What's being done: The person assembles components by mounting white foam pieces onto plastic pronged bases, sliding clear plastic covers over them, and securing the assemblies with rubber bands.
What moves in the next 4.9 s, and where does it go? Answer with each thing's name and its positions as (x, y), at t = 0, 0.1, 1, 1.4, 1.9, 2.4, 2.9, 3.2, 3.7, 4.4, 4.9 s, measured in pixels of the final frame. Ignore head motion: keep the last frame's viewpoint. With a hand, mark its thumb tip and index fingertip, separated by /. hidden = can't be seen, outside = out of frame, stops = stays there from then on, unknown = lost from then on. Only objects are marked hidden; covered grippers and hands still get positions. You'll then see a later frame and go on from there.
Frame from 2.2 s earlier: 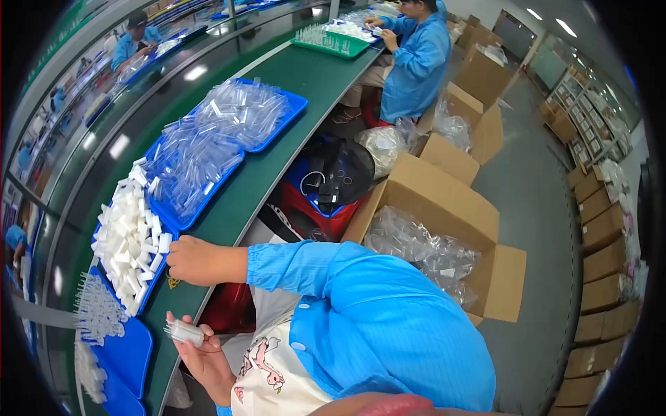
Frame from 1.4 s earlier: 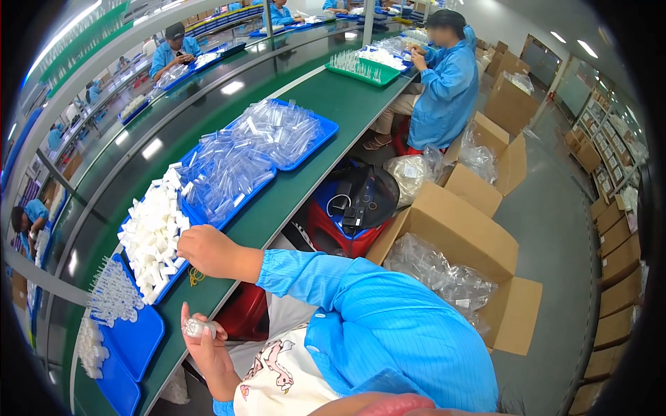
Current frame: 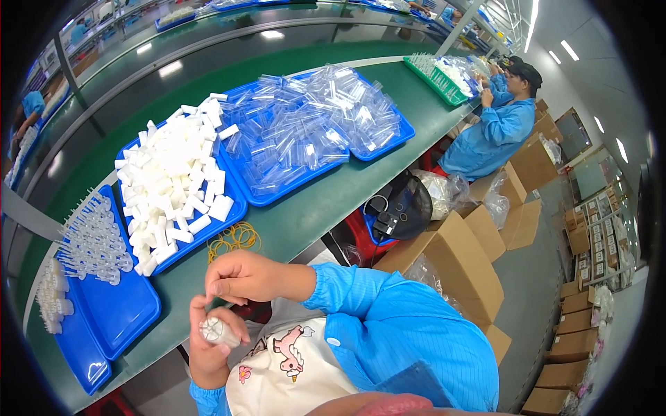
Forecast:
white foam assembly with clear covers: (218, 332) (219, 331) (225, 356) (213, 347) (217, 340) (210, 373) (213, 354) (205, 387) (209, 358) (65, 310) (64, 301)
yellow rubber band: hidden hidden (226, 324) (214, 319) (214, 316) (221, 327) (237, 348) (226, 351) hidden hidden hidden
left hand: (230, 350)/(211, 297) (234, 346)/(214, 295) (241, 372)/(238, 343) (230, 358)/(214, 315) (237, 348)/(220, 306) (223, 386)/(229, 354) (236, 359)/(235, 331) (235, 376)/(196, 351) (233, 348)/(180, 319) (72, 301)/(60, 295) (46, 301)/(48, 328)
right hand: (212, 293)/(217, 303) (209, 291)/(212, 301) (216, 303)/(227, 312) (221, 317)/(224, 311) (221, 312)/(223, 309) (224, 285)/(234, 293) (265, 341)/(260, 362) (257, 320)/(235, 324) (227, 343)/(201, 333) (189, 227)/(180, 229) (193, 226)/(183, 227)

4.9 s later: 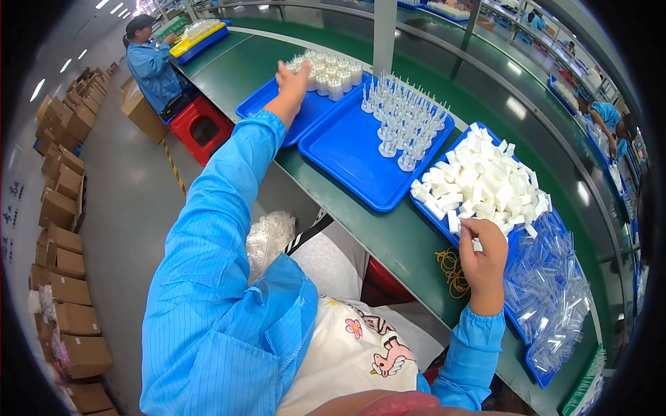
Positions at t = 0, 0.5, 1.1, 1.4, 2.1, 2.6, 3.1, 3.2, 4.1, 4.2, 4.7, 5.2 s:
plastic pronged base: (388, 146) (388, 146) (387, 140) (386, 151) (437, 154) (471, 158) (488, 190) (489, 195) (484, 181) (482, 180) (484, 203) (483, 209)
white foam piece: hidden hidden hidden hidden (501, 196) (525, 215) (512, 215) (505, 215) (487, 192) (486, 190) (482, 216) (480, 220)
white foam piece: hidden hidden hidden hidden hidden hidden hidden hidden (470, 231) (490, 227) (508, 218) (493, 220)
left hand: (308, 61)/(278, 64) (293, 54)/(277, 59) (381, 145)/(372, 124) (383, 161)/(378, 145) (426, 156)/(435, 133) (463, 172)/(476, 152) (461, 196)/(484, 177) (461, 200)/(484, 181) (467, 187)/(478, 170) (467, 187)/(478, 167) (465, 208)/(483, 191) (461, 215)/(483, 202)
right hand: (466, 231)/(465, 223) (462, 227)/(463, 220) (460, 221)/(479, 193) (455, 223)/(474, 200) (499, 208)/(500, 202) (525, 221)/(529, 209) (517, 221)/(525, 212) (512, 222)/(520, 213) (473, 235)/(479, 222) (485, 231)/(491, 220) (520, 220)/(530, 215) (510, 223)/(517, 213)

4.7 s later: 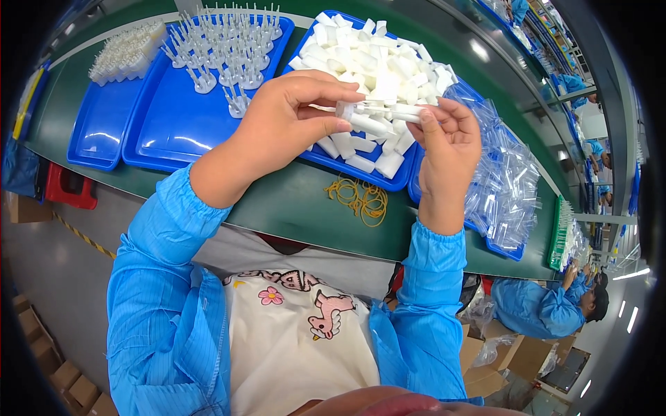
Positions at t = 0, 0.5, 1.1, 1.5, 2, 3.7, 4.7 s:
plastic pronged base: (363, 114) (365, 122) (364, 124) (365, 124) (364, 118) (357, 94) (363, 116)
white foam piece: (409, 112) (388, 123) (379, 124) (378, 124) (380, 117) (367, 101) hidden
white foam piece: hidden hidden hidden hidden hidden (420, 108) (406, 118)
left hand: (342, 124)/(359, 95) (341, 134)/(364, 108) (342, 139)/(368, 106) (343, 141)/(368, 112) (342, 137)/(363, 105) (339, 106)/(352, 76) (341, 128)/(354, 102)
right hand: (426, 112)/(438, 102) (413, 120)/(419, 105) (400, 122)/(410, 108) (392, 124)/(406, 108) (399, 126)/(406, 121) (416, 119)/(419, 104) (423, 112)/(411, 129)

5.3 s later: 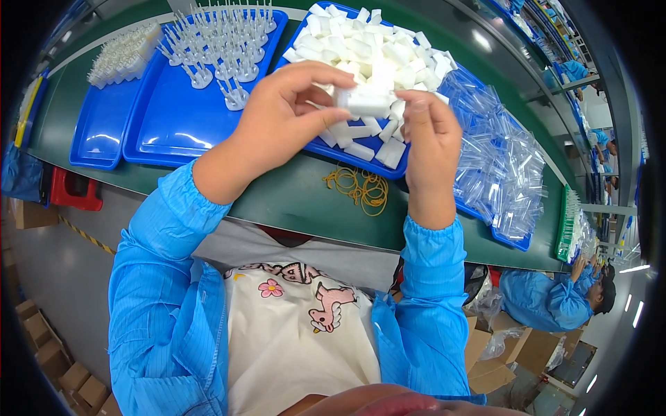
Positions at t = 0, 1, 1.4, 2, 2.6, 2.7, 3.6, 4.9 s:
plastic pronged base: (360, 100) (357, 83) (363, 86) (359, 94) (365, 115) (366, 116) (360, 85) (361, 95)
white foam piece: hidden (413, 101) (434, 103) (425, 105) (400, 115) (390, 117) (364, 90) hidden
left hand: (338, 122)/(353, 94) (338, 100)/(344, 70) (360, 105)/(362, 78) (342, 106)/(347, 75) (343, 133)/(363, 97) (345, 133)/(363, 98) (342, 97)/(347, 65) (340, 99)/(348, 89)
right hand: (399, 102)/(392, 106) (421, 107)/(420, 96) (437, 107)/(443, 92) (445, 103)/(430, 103) (418, 102)/(405, 109) (406, 103)/(394, 112) (389, 144)/(391, 131) (405, 118)/(415, 115)

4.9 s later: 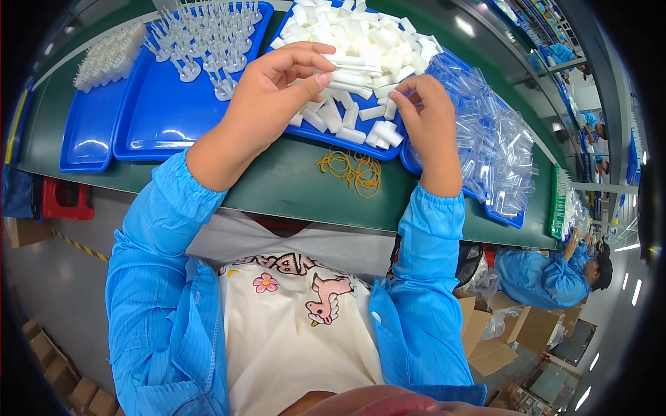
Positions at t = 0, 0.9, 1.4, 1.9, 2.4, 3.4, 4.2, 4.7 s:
plastic pronged base: (348, 75) (348, 78) (354, 92) (365, 111) (344, 80) (349, 155) (279, 184) (304, 232)
white foam piece: (396, 92) (403, 102) (395, 96) (382, 104) hidden hidden hidden hidden
clear plastic cover: hidden hidden hidden hidden hidden (418, 160) (328, 180) (345, 226)
left hand: (327, 80)/(334, 70) (332, 88)/(340, 54) (337, 110)/(347, 79) (354, 129)/(364, 105) (328, 96)/(333, 68) (329, 169)/(341, 136) (266, 210)/(271, 177) (286, 250)/(304, 228)
right hand: (392, 98)/(401, 95) (403, 110)/(404, 95) (414, 85)/(406, 100) (395, 96)/(382, 103) (466, 126)/(486, 118) (434, 165)/(430, 155) (337, 199)/(341, 176) (351, 237)/(354, 221)

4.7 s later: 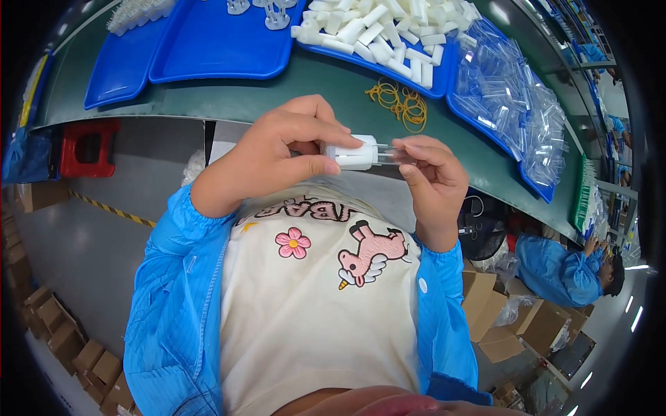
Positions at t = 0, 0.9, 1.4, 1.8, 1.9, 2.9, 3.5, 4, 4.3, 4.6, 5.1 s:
plastic pronged base: (353, 153) (366, 157) (348, 118) (351, 122) (356, 127) (356, 143) (356, 148) (346, 145) (345, 130) (331, 111) (339, 130)
clear plastic cover: (393, 155) (374, 165) (350, 124) (354, 134) (360, 139) hidden hidden hidden hidden hidden hidden
clear plastic cover: hidden hidden hidden (488, 87) (454, 113) (401, 139) (388, 146) (356, 152) (350, 138) (330, 118) (345, 143)
left hand: (331, 172)/(353, 149) (350, 191)/(358, 161) (323, 118)/(331, 91) (326, 131)/(335, 101) (333, 139)/(342, 108) (340, 167)/(356, 134) (341, 179)/(357, 146) (333, 183)/(338, 149) (323, 152)/(330, 119) (296, 111)/(318, 84) (319, 142)/(327, 110)
right hand: (398, 168)/(404, 149) (364, 176)/(386, 142) (474, 88)/(481, 71) (480, 91)/(487, 87) (470, 106)/(474, 101) (413, 144)/(418, 127) (402, 144)/(407, 125) (334, 170)/(367, 136) (428, 98)/(448, 80) (475, 77)/(477, 68) (489, 95)/(495, 80)

